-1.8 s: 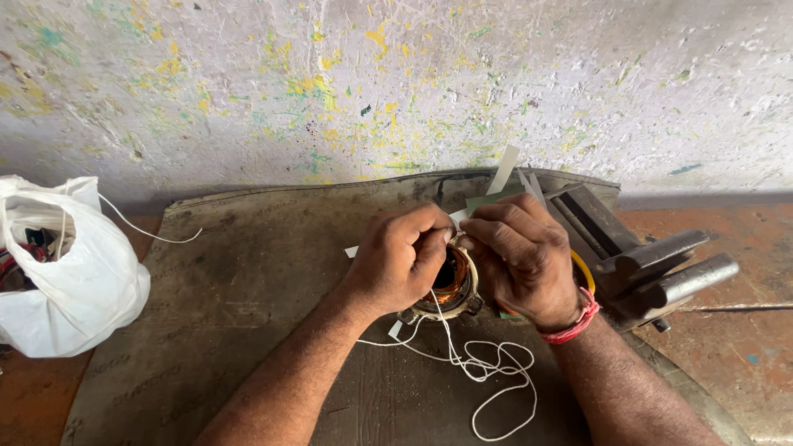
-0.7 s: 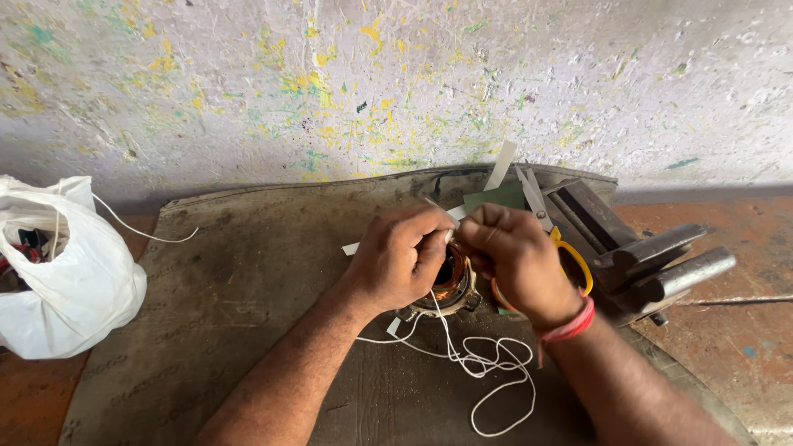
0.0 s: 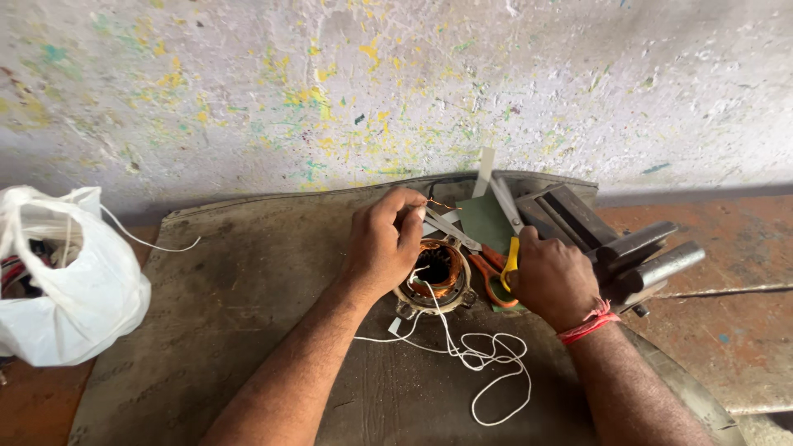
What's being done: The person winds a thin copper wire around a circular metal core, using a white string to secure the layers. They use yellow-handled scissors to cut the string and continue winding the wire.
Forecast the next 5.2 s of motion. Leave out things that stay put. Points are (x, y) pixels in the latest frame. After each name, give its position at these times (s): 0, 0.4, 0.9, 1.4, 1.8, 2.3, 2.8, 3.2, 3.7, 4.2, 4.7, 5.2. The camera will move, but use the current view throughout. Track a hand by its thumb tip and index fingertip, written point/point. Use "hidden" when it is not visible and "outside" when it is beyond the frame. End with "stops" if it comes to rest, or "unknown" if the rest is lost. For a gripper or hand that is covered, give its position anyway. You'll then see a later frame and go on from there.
yellow-handled scissors: (515, 240) (533, 235) (522, 308) (515, 317) (492, 293) (492, 298) (506, 292) (526, 275) (478, 221) stops
circular metal core with copper windings: (434, 273) (434, 273) (434, 273) (434, 273) (450, 274) (449, 275) (449, 274) (449, 273) (453, 275) (454, 281) (457, 286) (451, 284)
thin copper wire: (440, 204) (436, 200) (433, 182) (440, 191) (479, 219) (469, 226) (470, 231) (470, 235) (471, 240) (470, 249) stops
left hand: (420, 210)/(422, 204) (416, 203)/(416, 199) (419, 200)/(422, 199) (424, 203)/(427, 205) (457, 228)/(453, 234) (459, 231)/(458, 239) (458, 227)/(459, 232) (455, 230)/(454, 237) (458, 237)/(456, 242) (463, 247)/(461, 253) (452, 243)/(449, 254) (461, 252)/(460, 251)
right hand: (519, 267)/(532, 251) (534, 263)/(547, 240) (553, 371)/(533, 292) (565, 372)/(521, 307) (533, 349)/(497, 291) (518, 360)/(496, 295) (522, 350)/(511, 288) (531, 305)/(544, 289) (473, 249)/(481, 230) (475, 264)/(477, 237) (498, 250)/(489, 271) (488, 263)/(481, 250)

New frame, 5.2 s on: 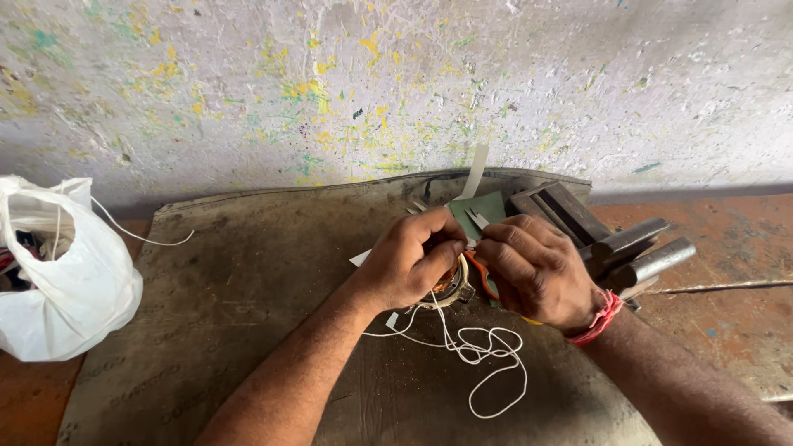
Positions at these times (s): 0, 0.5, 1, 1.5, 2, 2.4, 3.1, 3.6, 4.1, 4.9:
circular metal core with copper windings: (450, 280) (457, 288) (461, 289) (462, 290) (461, 289) (460, 290) (392, 258) (458, 267) stops
thin copper wire: (471, 248) (482, 245) (483, 247) (485, 245) (479, 245) (485, 247) (467, 222) (456, 206) (457, 210) (449, 210)
left hand: (462, 248)/(462, 247) (465, 241)/(464, 249) (465, 239)/(460, 245) (471, 244)/(469, 249) (467, 245)/(465, 253) (467, 242)/(464, 251) (468, 235)/(464, 243) (454, 217)/(451, 219) (451, 219)/(451, 230) (448, 228)/(449, 232)
right hand: (489, 259)/(484, 247) (501, 248)/(513, 232) (502, 239)/(494, 270) (500, 243)/(496, 255) (491, 248)/(497, 243) (496, 251)/(507, 233) (545, 209)/(531, 220) (465, 206)/(463, 207) (460, 199)/(464, 204) (456, 212)/(460, 217)

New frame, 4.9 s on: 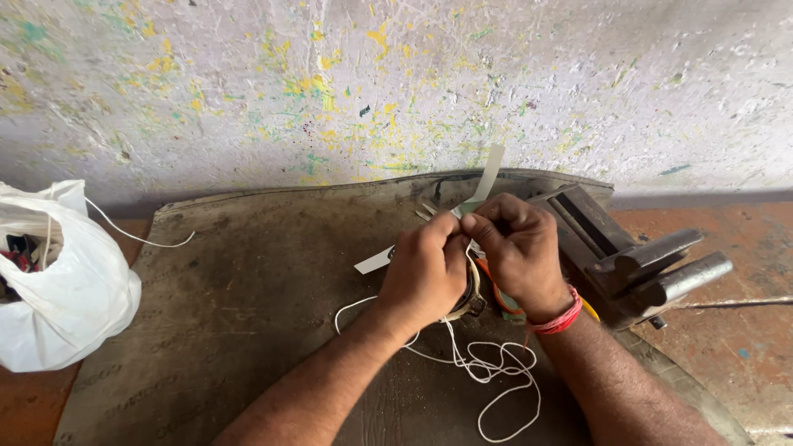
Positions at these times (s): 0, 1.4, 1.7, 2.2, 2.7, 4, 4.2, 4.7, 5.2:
white string: (493, 368) (492, 372) (486, 370) (487, 373) (446, 364) (438, 315) (436, 314) (518, 380) (479, 370)
circular metal core with copper windings: (468, 287) (431, 281) (431, 281) (431, 281) (431, 281) (431, 281) (431, 281) (445, 278) (432, 284)
left hand: (458, 239)/(459, 244) (464, 231)/(455, 239) (433, 213)/(407, 242) (421, 216)/(411, 231) (383, 181)/(369, 204) (396, 190)/(379, 213) (398, 196)/(381, 216) (452, 259)/(426, 230) (428, 208)/(409, 210)
right hand: (467, 222)/(471, 227) (451, 255)/(438, 263) (440, 262)/(448, 256) (439, 278)/(442, 269) (456, 359)/(463, 350) (423, 338)/(435, 339) (424, 338)/(437, 342) (410, 328)/(427, 322) (450, 282)/(440, 276)

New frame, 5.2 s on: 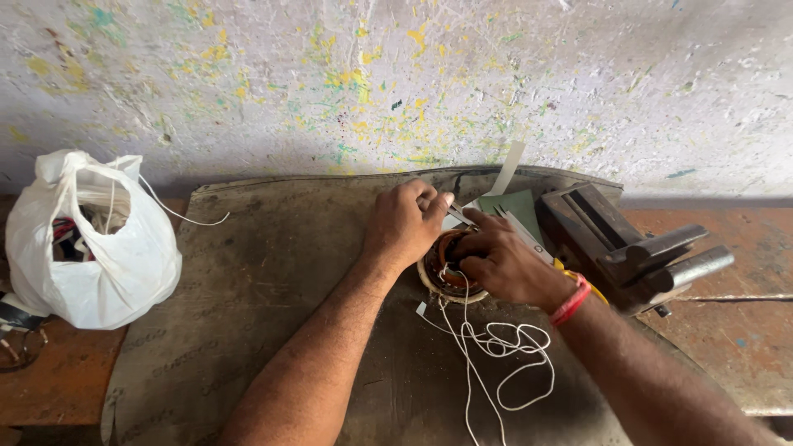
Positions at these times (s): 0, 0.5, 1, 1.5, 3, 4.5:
white string: (493, 344) (491, 340) (492, 337) (488, 336) (503, 253) (517, 268)
left hand: (452, 195)/(432, 198) (455, 222)/(443, 224) (459, 254)/(451, 236) (456, 239)/(445, 234) (451, 223)/(440, 231) (470, 302)/(442, 328)
right hand: (468, 264)/(457, 260) (454, 263)/(457, 254) (461, 257)/(455, 235) (520, 212)/(514, 194) (682, 156)/(690, 139) (466, 432)/(456, 412)

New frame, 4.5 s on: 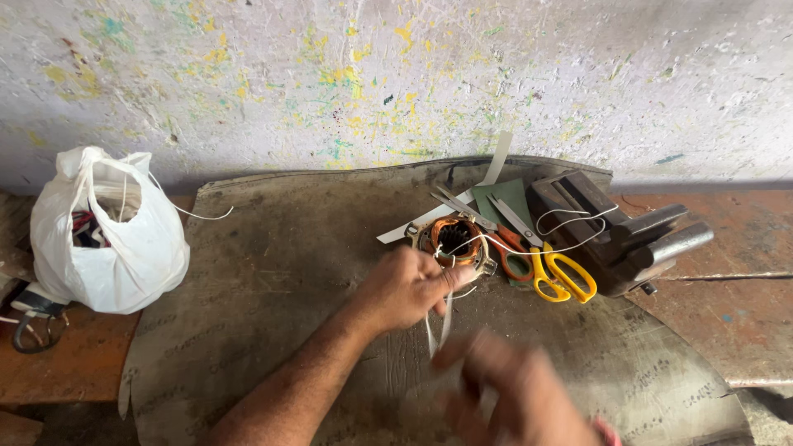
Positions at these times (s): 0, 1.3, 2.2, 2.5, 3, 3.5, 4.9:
white string: (502, 244) (491, 199) (501, 224) (498, 222) (491, 222) (496, 223) (529, 214)
left hand: (460, 279)/(436, 305) (440, 287)/(438, 286) (433, 252)/(445, 241) (436, 267)/(443, 255) (434, 262)/(440, 253) (442, 269)/(440, 255) (443, 269)/(436, 261)
right hand: (455, 392)/(446, 375) (590, 95)/(586, 99) (469, 251)/(467, 243) (465, 250)/(467, 247) (456, 293)/(447, 283) (454, 315)/(449, 297) (468, 244)/(451, 240)

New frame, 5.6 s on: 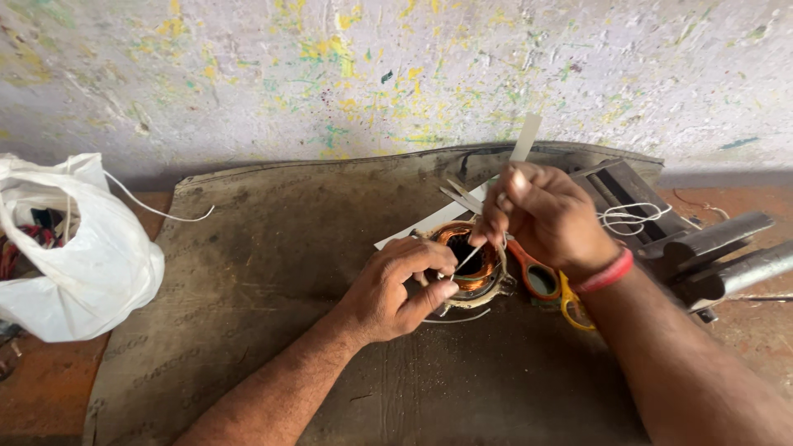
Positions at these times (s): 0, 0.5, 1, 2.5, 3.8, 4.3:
white string: (473, 254) (472, 244) (477, 243) (493, 286) stops
left hand: (453, 287)/(447, 275) (453, 279)/(453, 269) (456, 280)/(454, 271) (459, 330)/(451, 277) (443, 315)/(447, 266) (449, 295)/(447, 279)
right hand: (510, 174)/(506, 208) (494, 156)/(490, 188) (513, 171)/(507, 197) (458, 202)/(453, 235) (483, 202)/(481, 234) (488, 187)/(479, 225)

